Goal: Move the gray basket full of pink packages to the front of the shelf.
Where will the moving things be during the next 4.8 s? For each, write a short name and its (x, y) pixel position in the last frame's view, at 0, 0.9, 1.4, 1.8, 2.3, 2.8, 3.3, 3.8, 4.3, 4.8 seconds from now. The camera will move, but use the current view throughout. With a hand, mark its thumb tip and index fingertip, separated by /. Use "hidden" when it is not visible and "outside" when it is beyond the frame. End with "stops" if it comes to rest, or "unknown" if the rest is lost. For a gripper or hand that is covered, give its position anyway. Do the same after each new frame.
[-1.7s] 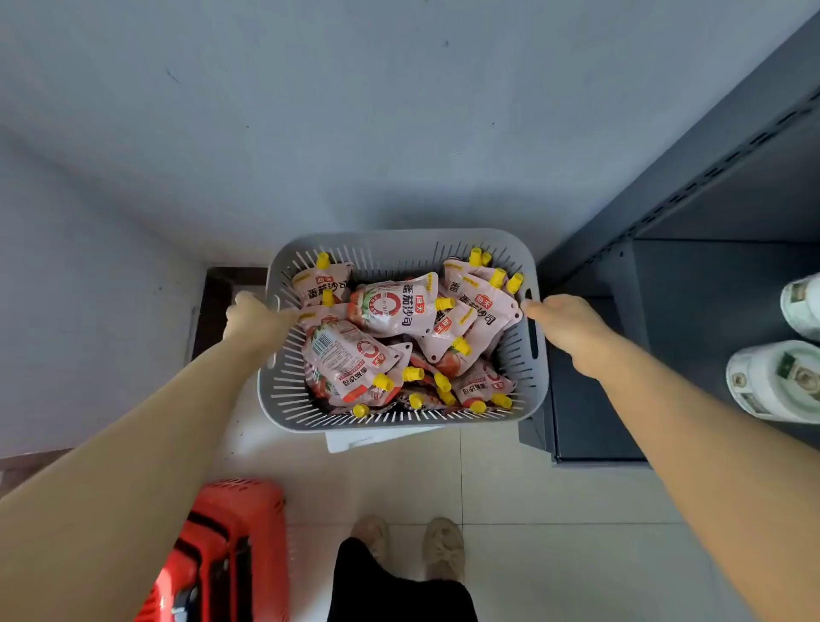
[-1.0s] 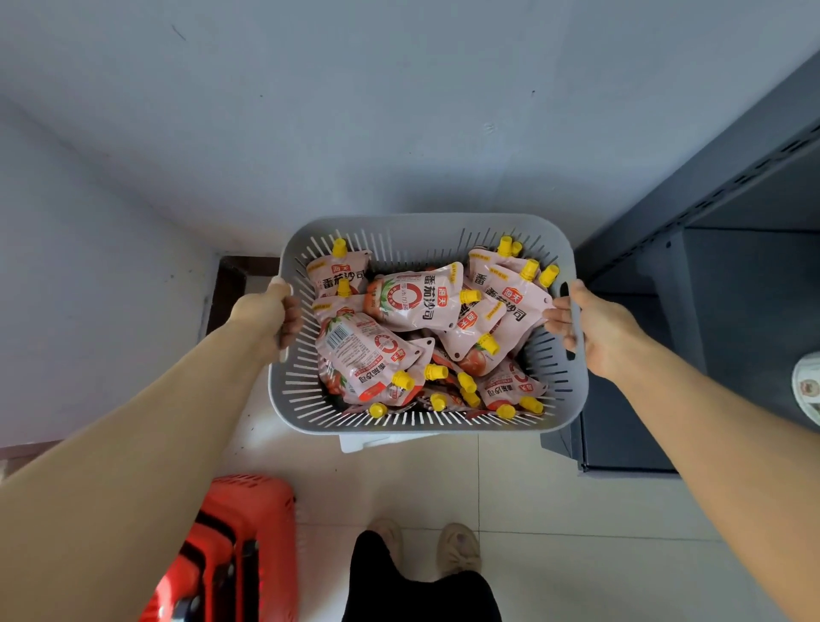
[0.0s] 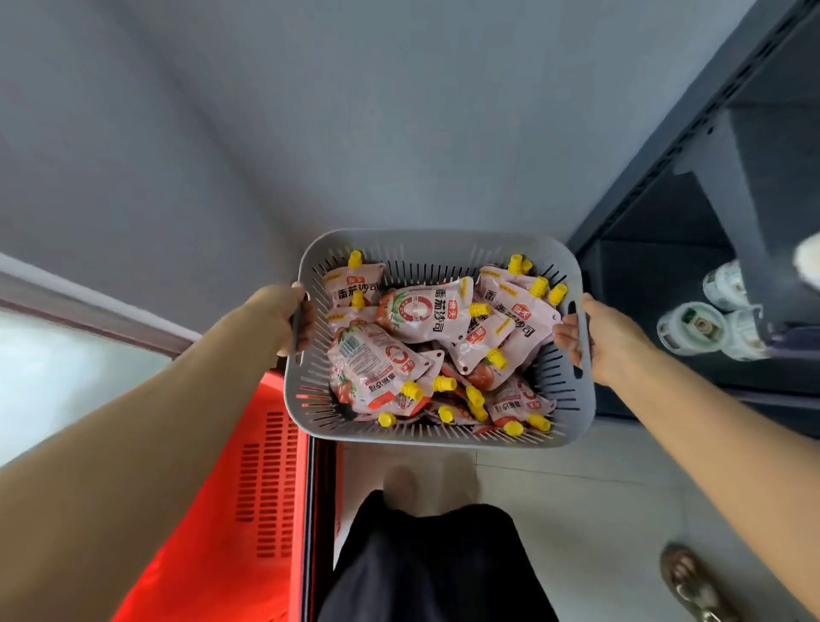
gray plastic basket: (439, 339) outside outside outside hidden hidden hidden hidden hidden hidden
left hand: (304, 294)/(309, 306) (352, 576)/outside outside outside unknown
right hand: (580, 296)/(564, 320) outside outside unknown

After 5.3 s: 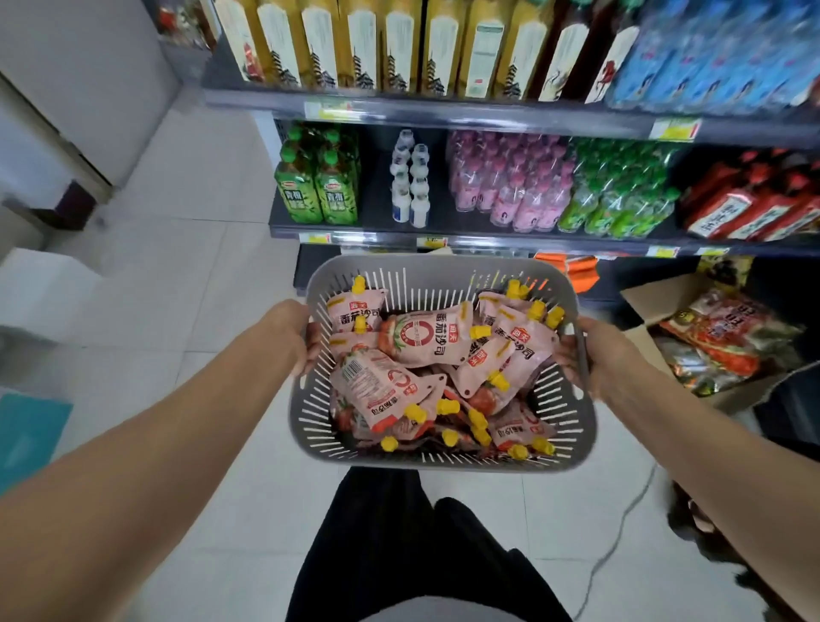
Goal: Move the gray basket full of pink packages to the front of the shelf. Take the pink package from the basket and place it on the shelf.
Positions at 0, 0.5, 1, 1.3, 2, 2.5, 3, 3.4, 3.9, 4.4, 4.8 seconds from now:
gray plastic basket: (443, 362) (425, 269) (425, 252) stops
pink ketchup pouch: (425, 400) (425, 400) (425, 400) (425, 400) (425, 400) (425, 400) (383, 284) (382, 193) outside outside outside
pink ketchup pouch: (427, 335) (427, 335) (427, 335) (427, 335) (427, 335) (407, 207) (411, 179) (425, 31) outside outside outside
left hand: (307, 321)/(315, 323) (318, 225)/(330, 219) (333, 220)/(344, 217) (338, 214)/(349, 212) (369, 250)/(383, 242) (381, 272)/(398, 252) (369, 224)/(377, 224) (365, 119)/(376, 121) outside outside outside
right hand: (571, 322)/(560, 337) (525, 232)/(522, 237) (509, 212)/(504, 220) (501, 206)/(495, 216) (469, 219)/(471, 228) (418, 240)/(425, 243) (429, 214)/(426, 222) (458, 109)/(454, 120) outside outside outside

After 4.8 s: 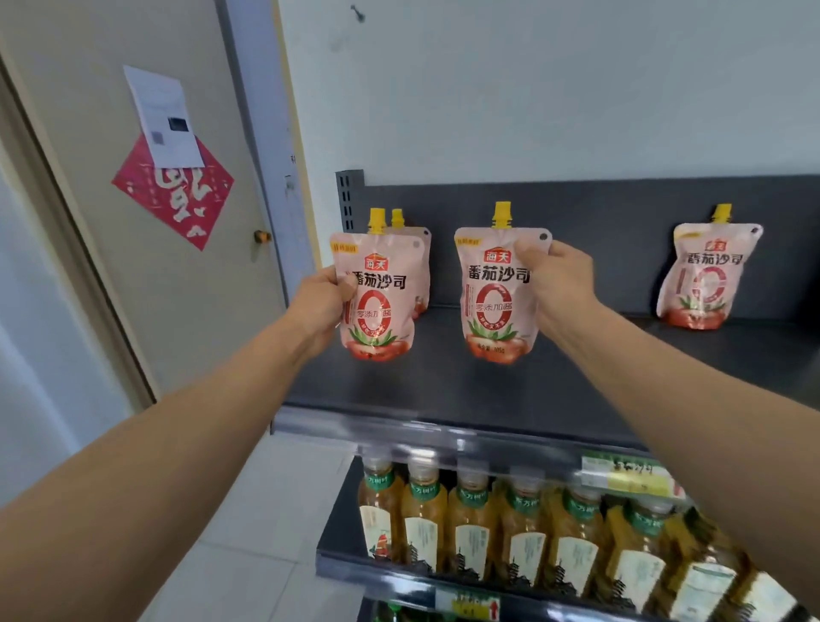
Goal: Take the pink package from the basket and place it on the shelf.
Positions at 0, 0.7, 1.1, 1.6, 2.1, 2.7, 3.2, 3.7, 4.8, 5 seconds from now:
pink ketchup pouch: (377, 294) (387, 297) (385, 292) (391, 286) (392, 287) (390, 261) stops
pink ketchup pouch: (500, 294) (479, 299) (473, 286) (471, 276) (473, 272) (467, 257) stops
left hand: (353, 279)/(371, 275) (389, 339)/(385, 307) (385, 327)/(380, 298) (386, 321)/(386, 294) (385, 322)/(386, 294) (372, 312)/(366, 292) outside outside outside outside
right hand: (516, 246)/(506, 249) (467, 333)/(474, 306) (465, 317)/(478, 294) (461, 303)/(479, 283) (470, 301)/(495, 288) (486, 356)/(481, 344) outside outside outside outside

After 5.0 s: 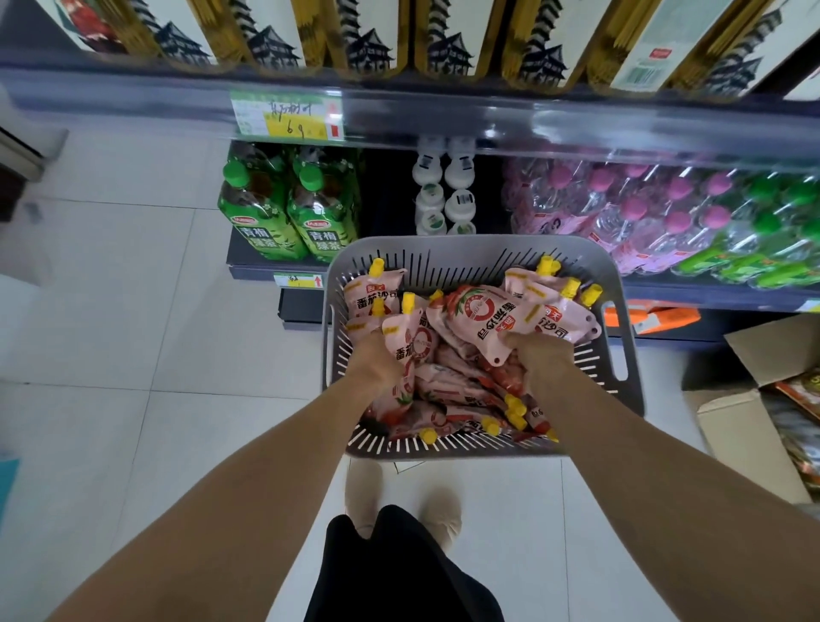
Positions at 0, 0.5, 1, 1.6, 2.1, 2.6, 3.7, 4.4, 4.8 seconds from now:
pink ketchup pouch: (402, 353) (401, 312) hidden hidden hidden hidden hidden hidden hidden
pink ketchup pouch: (488, 319) (534, 303) hidden hidden hidden hidden hidden hidden hidden
left hand: (398, 364)/(395, 345) (392, 307)/(392, 285) unknown
right hand: (495, 337)/(505, 338) (555, 272)/(564, 280) unknown

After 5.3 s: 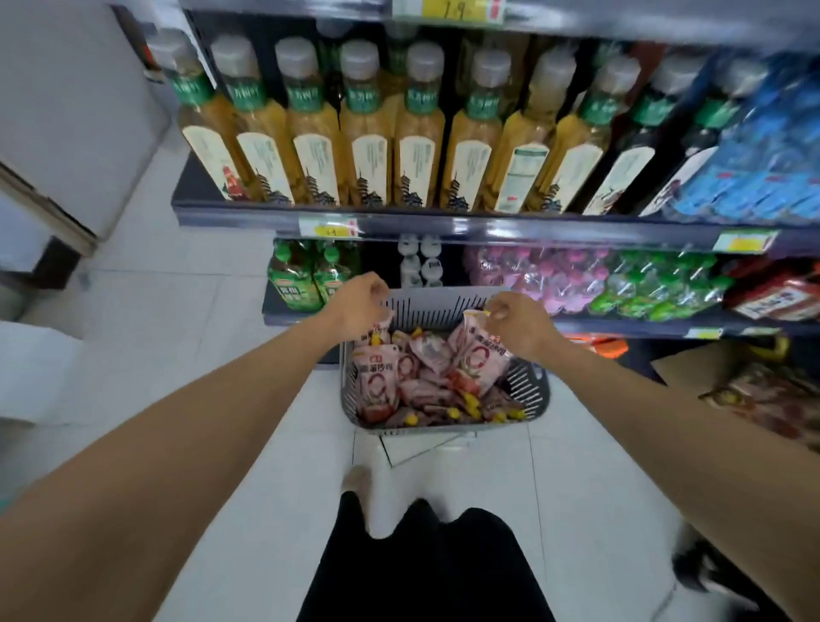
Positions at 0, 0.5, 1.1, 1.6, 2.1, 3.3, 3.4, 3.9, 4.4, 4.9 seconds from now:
pink ketchup pouch: (379, 326) (379, 326) (381, 327) (385, 338) (407, 287) outside outside outside outside outside
pink ketchup pouch: (480, 355) (480, 355) (478, 351) (475, 350) (498, 285) outside outside outside outside outside
left hand: (387, 309)/(388, 295) (374, 343)/(366, 311) (364, 333)/(360, 321) (365, 331)/(366, 335) (391, 270)/(389, 270) unknown
right hand: (484, 318)/(485, 312) (496, 360)/(507, 368) (474, 354)/(482, 353) (478, 353)/(479, 347) (506, 287)/(503, 282) outside outside outside outside outside

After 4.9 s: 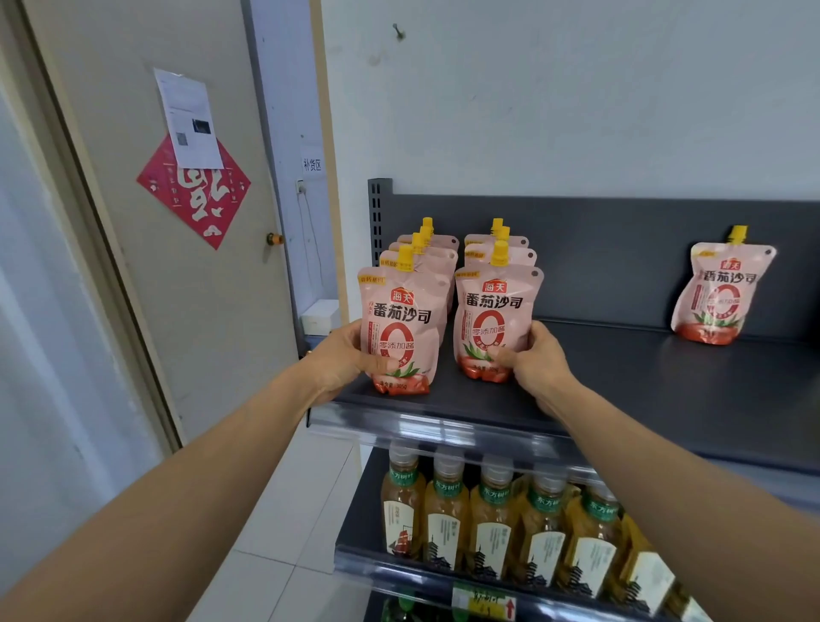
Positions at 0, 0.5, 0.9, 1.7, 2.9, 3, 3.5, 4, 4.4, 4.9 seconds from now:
pink ketchup pouch: outside outside outside outside outside outside outside outside (722, 578) (530, 339)
pink ketchup pouch: outside outside outside outside outside outside outside outside outside (819, 370)
left hand: (398, 368)/(401, 334) (391, 354)/(361, 315) (479, 381)/(475, 351) outside outside outside outside outside (629, 538)/(637, 559) (481, 345)/(481, 356)
right hand: (487, 350)/(506, 327) (508, 351)/(544, 320) (587, 407)/(584, 394) outside outside outside outside outside outside (815, 312)/outside

